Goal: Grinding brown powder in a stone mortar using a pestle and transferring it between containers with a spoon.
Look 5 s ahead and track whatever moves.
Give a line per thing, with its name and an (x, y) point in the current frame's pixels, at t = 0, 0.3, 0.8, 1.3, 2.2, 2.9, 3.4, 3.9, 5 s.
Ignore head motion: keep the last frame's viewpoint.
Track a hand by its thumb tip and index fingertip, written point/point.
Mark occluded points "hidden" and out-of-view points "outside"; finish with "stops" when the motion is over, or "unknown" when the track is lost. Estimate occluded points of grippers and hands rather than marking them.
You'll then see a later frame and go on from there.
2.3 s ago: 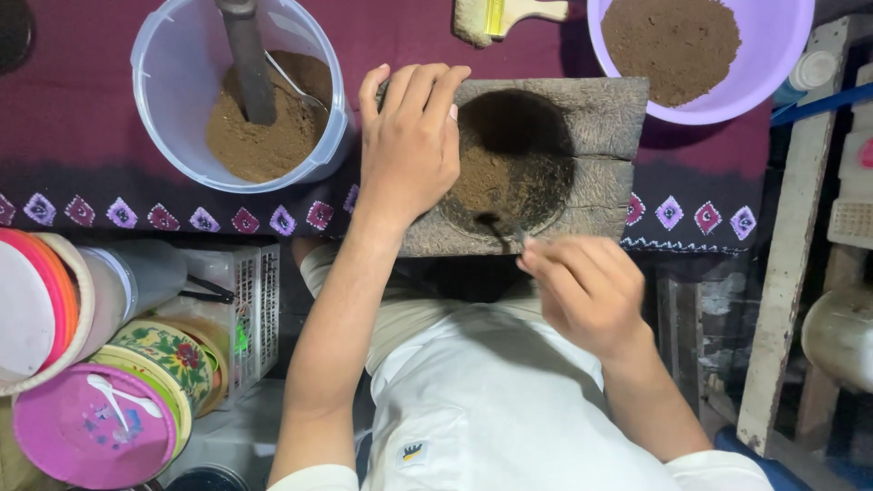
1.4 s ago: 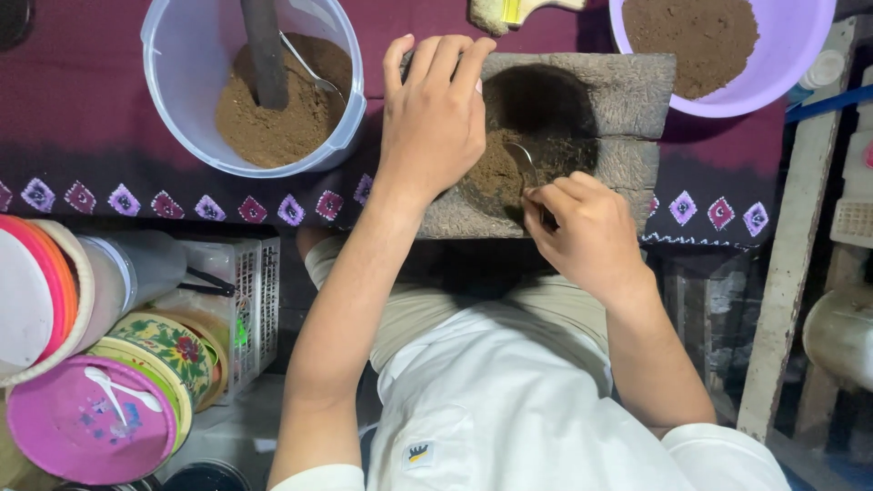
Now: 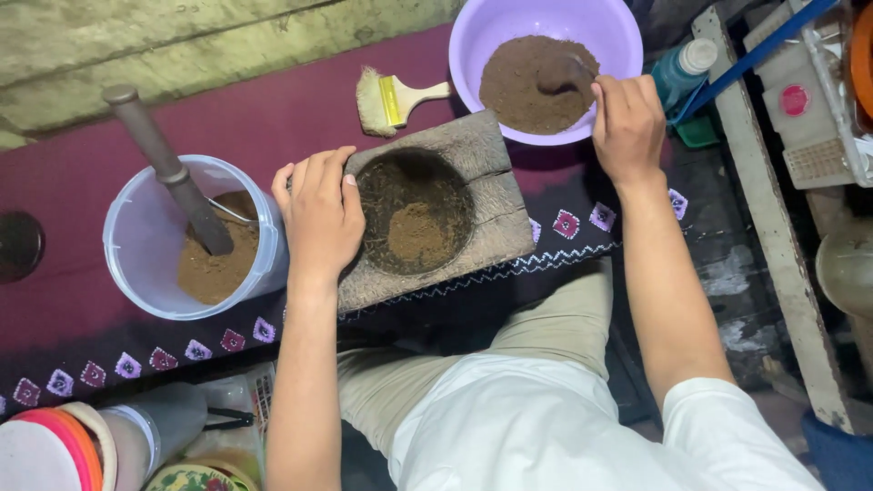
metal spoon: (587, 74) (627, 34) (411, 194) (413, 208) (428, 243) (531, 100) (627, 20) (428, 175) (394, 195)
rectangular stone mortar: (420, 211) (416, 212) (407, 218) (406, 222) (408, 217) (414, 211) (417, 210) (407, 208) (400, 218)
right hand: (601, 85)/(599, 85) (660, 70)/(663, 60) (440, 207)/(451, 216) (439, 221)/(452, 231) (446, 250)/(448, 240) (590, 33)/(564, 73) (638, 51)/(641, 33) (457, 187)/(456, 187) (423, 202)/(437, 209)

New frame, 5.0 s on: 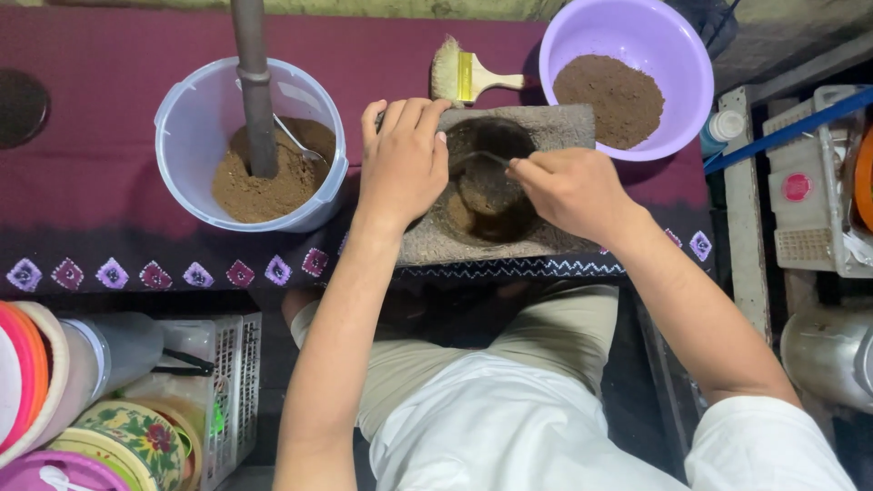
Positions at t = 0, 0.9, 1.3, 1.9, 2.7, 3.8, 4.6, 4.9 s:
metal spoon: (491, 158) (510, 156) (501, 207) (507, 212) (683, 40) (495, 182) (500, 188) (508, 217)
right hand: (520, 172)/(530, 183) (536, 178)/(547, 189) (529, 216)/(530, 218) (543, 195)/(545, 215) (690, 66)/(697, 69) (543, 208)/(528, 196) (541, 210)/(530, 193) (535, 212)/(532, 215)

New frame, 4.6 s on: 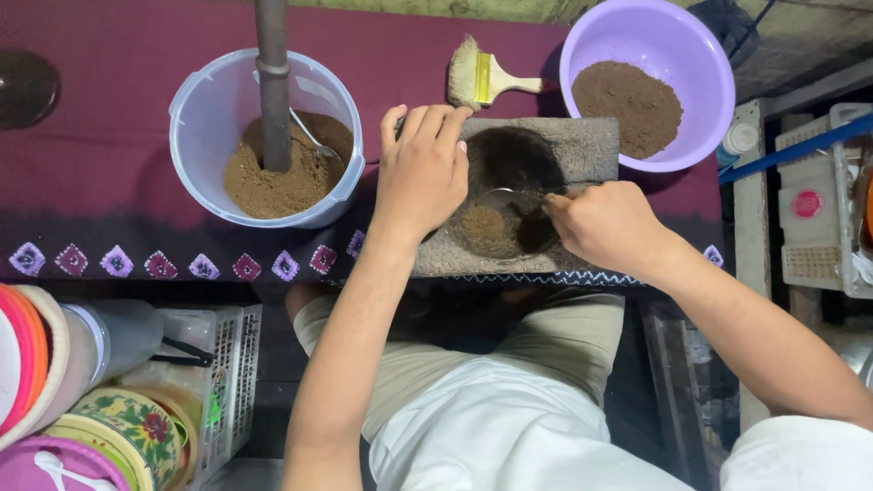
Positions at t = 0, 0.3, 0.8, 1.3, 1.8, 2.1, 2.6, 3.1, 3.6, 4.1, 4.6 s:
metal spoon: (521, 194) (529, 224) (542, 214) (738, 47) (714, 79) (522, 177) (514, 192) (507, 246) (519, 255) (687, 137) (735, 107)
right hand: (562, 218)/(551, 200) (557, 220)/(552, 222) (599, 196)/(581, 203) (788, 70)/(778, 62) (738, 120)/(735, 107) (561, 208)/(546, 191) (555, 214)/(547, 209) (539, 258)/(563, 281) (564, 253)/(582, 281) (736, 157)/(722, 153) (732, 154)/(733, 142)

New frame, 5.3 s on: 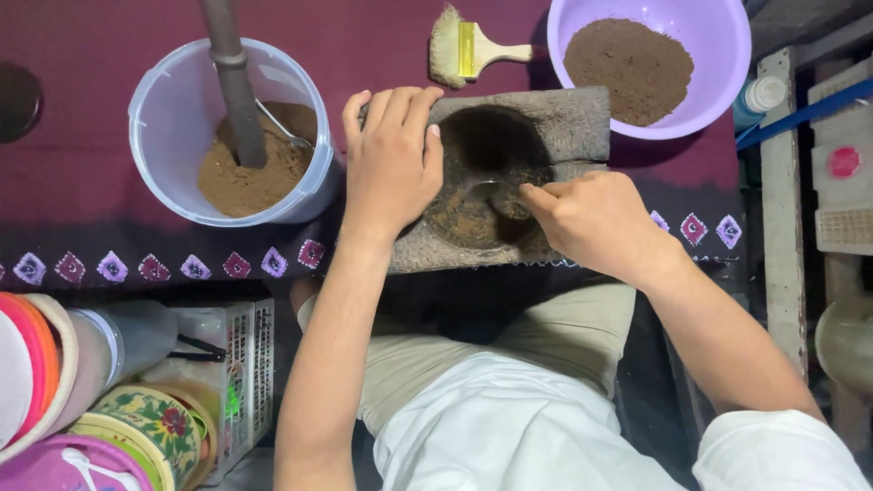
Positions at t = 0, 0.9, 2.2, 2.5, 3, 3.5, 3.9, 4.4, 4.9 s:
metal spoon: (502, 183) (473, 205) (508, 210) (510, 224) (624, 111) (744, 63) (602, 114) (479, 141) (478, 176)
rectangular stone mortar: (488, 179) (489, 178) (493, 181) (494, 180) (493, 181) (500, 181) (502, 176) (488, 160) (484, 172)
left hand: (431, 128)/(442, 94) (430, 126)/(442, 95) (437, 129)/(446, 97) (438, 129)/(447, 96) (436, 125)/(447, 94) (444, 123)/(453, 95) (458, 106)/(454, 81) (487, 145)/(496, 139) (467, 186)/(466, 194)
right hand: (557, 195)/(559, 216) (478, 233)/(485, 217) (540, 223)/(548, 235) (562, 208)/(560, 229) (709, 99)/(684, 109) (767, 80)/(765, 80) (657, 138)/(649, 139) (559, 82)/(578, 47) (533, 127)/(562, 80)

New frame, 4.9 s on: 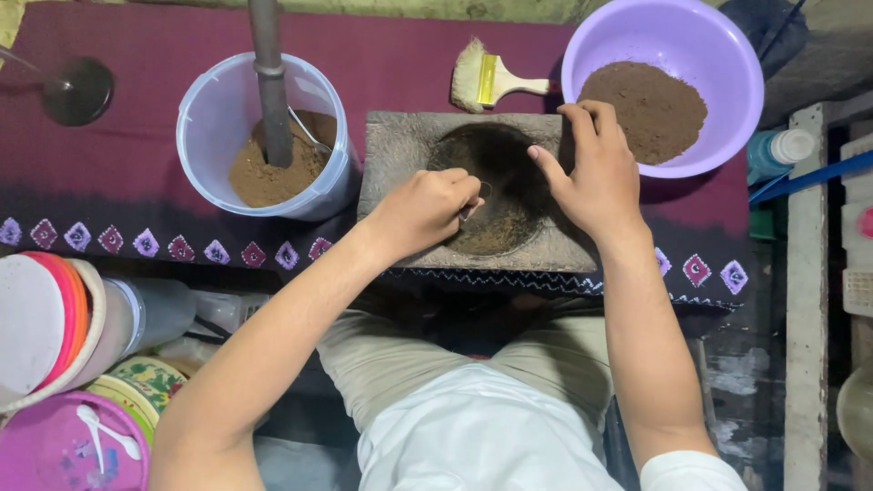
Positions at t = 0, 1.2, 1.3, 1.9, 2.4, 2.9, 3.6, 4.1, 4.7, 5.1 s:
metal spoon: (477, 194) (484, 245) (472, 246) (478, 242) (462, 223) (484, 229) (452, 194) (464, 211) (465, 192) (464, 208)
rectangular stone mortar: (484, 191) (479, 209) stops
left hand: (467, 202)/(464, 209) (440, 259)/(439, 263) (431, 267)/(429, 279) (444, 262)/(439, 269) (430, 251)/(436, 268) (458, 258)/(450, 256) (423, 228)/(430, 213) (430, 230)/(434, 255) (421, 205)/(444, 210) (435, 229)/(441, 241)
right hand: (533, 153)/(562, 112) (534, 167)/(565, 136) stops

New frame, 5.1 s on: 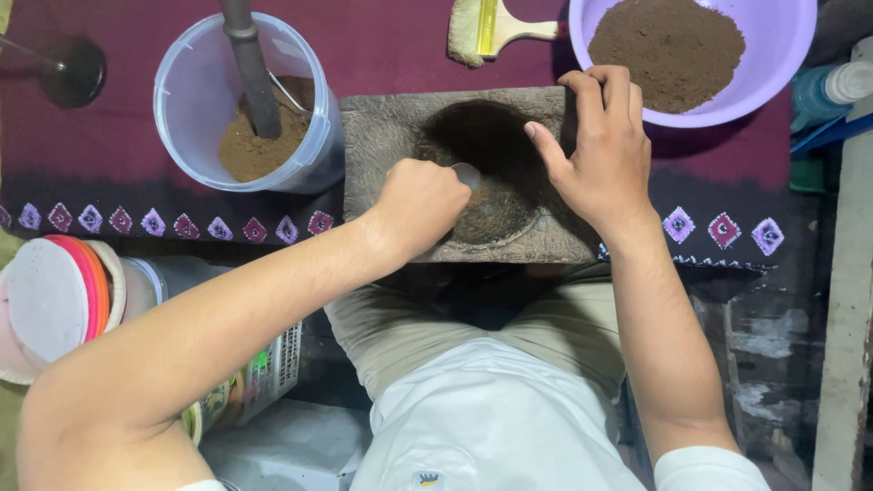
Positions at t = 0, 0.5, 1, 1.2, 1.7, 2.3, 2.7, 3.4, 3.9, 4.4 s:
metal spoon: (460, 175) (455, 206) (470, 215) (473, 200) (477, 143) outside outside (423, 138) (432, 172) (464, 154)
rectangular stone mortar: (473, 175) (473, 174) (473, 171) (475, 163) (481, 141) (481, 141) (481, 141) (480, 134) (479, 163) (479, 173)
left hand: (431, 198)/(437, 211) (420, 215)/(414, 222) (450, 211)/(452, 223) (449, 195)/(452, 213) (443, 143)/(453, 149) (604, 3)/outside (511, 15)/outside (375, 185)/(406, 144) (403, 212)/(421, 178) (430, 178)/(440, 167)
right hand: (531, 124)/(566, 87) (531, 124)/(564, 86) (530, 121)/(564, 80) (541, 98)/(560, 66) (627, 145)/(631, 103) (689, 179)/(707, 154) (690, 180)/(707, 156) (528, 146)/(575, 65) (545, 182)/(569, 113) (548, 193)/(563, 137)

